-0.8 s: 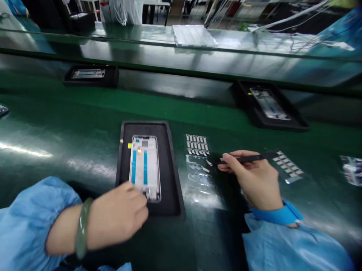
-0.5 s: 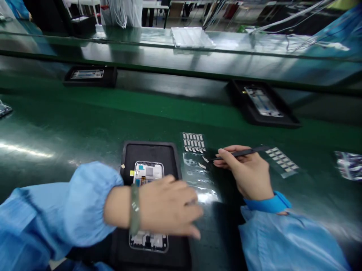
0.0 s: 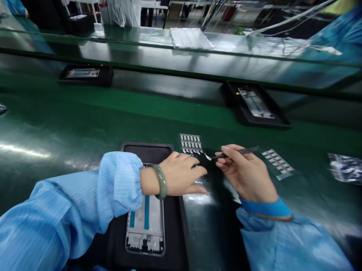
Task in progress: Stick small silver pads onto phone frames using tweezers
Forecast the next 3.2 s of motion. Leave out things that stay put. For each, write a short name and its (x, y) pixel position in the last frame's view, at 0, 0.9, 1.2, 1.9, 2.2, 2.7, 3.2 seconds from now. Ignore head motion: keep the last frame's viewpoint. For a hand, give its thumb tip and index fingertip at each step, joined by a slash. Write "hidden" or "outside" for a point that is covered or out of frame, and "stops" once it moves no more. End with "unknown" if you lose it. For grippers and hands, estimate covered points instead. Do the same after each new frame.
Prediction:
black tweezers: (234, 153) (205, 160) (199, 158) (182, 154) (174, 152) stops
small silver pad: (208, 157) (167, 167) (162, 169) (156, 168) (151, 166) stops
left hand: (207, 189)/(203, 174) (161, 171)/(162, 172) (156, 171)/(156, 172) (148, 179)/(148, 166) (148, 186)/(146, 174) stops
right hand: (220, 145)/(224, 147) (179, 158)/(186, 156) (175, 158)/(182, 154) (165, 152)/(173, 153) (157, 152)/(165, 153) stops

